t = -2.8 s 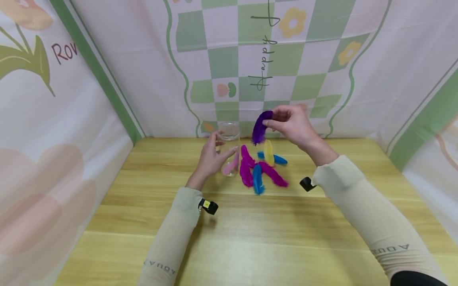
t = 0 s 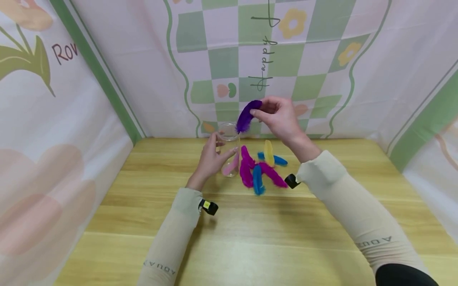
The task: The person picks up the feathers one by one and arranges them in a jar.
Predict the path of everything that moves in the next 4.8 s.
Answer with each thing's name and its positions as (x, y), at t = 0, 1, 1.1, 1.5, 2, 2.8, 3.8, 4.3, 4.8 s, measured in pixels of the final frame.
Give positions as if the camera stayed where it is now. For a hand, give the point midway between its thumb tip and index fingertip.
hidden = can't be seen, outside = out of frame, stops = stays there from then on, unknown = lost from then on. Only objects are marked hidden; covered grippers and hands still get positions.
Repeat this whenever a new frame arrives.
purple feather: (247, 115) (242, 120) (241, 121) (239, 124) (234, 128) (231, 129) (228, 162) stops
right hand: (261, 110) (257, 117) (257, 118) (253, 122) (248, 126) (242, 126) (242, 128) (247, 129) (252, 131)

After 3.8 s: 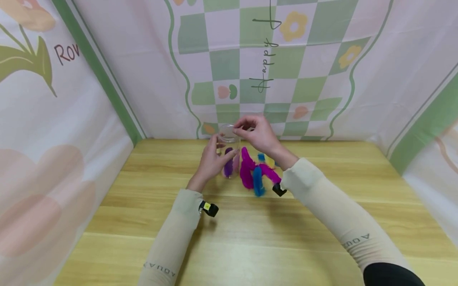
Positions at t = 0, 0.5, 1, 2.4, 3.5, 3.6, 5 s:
right hand: (243, 129) (248, 130) (253, 132) (267, 144) (277, 158) (278, 159) (282, 172)

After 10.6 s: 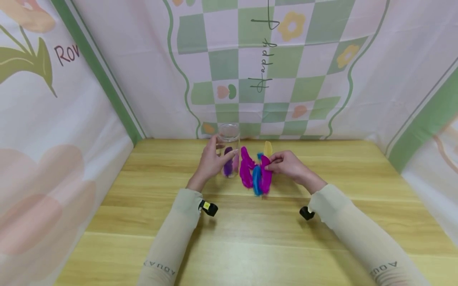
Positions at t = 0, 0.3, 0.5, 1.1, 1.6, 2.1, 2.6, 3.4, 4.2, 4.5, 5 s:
magenta feather: (266, 174) (266, 172) (266, 170) (266, 168) (266, 166) (265, 163) (263, 161) (262, 158) (261, 155) (261, 154) (261, 150)
right hand: (275, 166) (275, 164) (276, 162) (275, 159) (276, 156) (275, 154) (273, 151) (272, 148) (272, 145) (272, 144) (271, 141)

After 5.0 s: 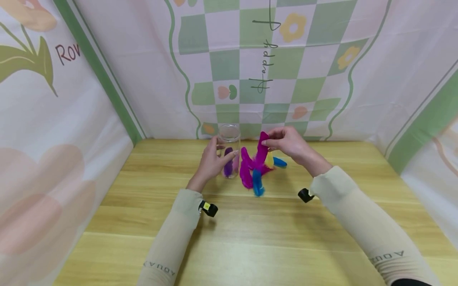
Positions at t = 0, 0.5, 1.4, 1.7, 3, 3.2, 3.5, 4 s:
magenta feather: (261, 151) (261, 148) (261, 145) (261, 143) (259, 136) (259, 135) (258, 133) (257, 131)
right hand: (272, 142) (271, 139) (273, 135) (272, 134) (270, 127) (271, 126) (270, 124) (270, 121)

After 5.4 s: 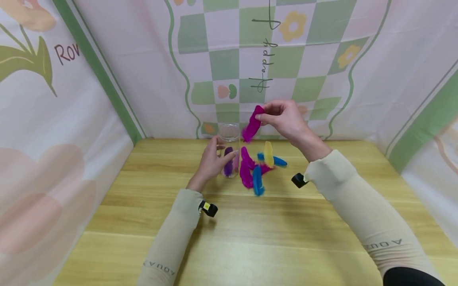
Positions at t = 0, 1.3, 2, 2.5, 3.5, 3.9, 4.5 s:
magenta feather: (253, 124) (252, 118) (249, 115) (247, 116) (240, 124) (238, 126) (235, 130)
right hand: (266, 114) (265, 108) (262, 105) (259, 107) (254, 117) (252, 119) (248, 123)

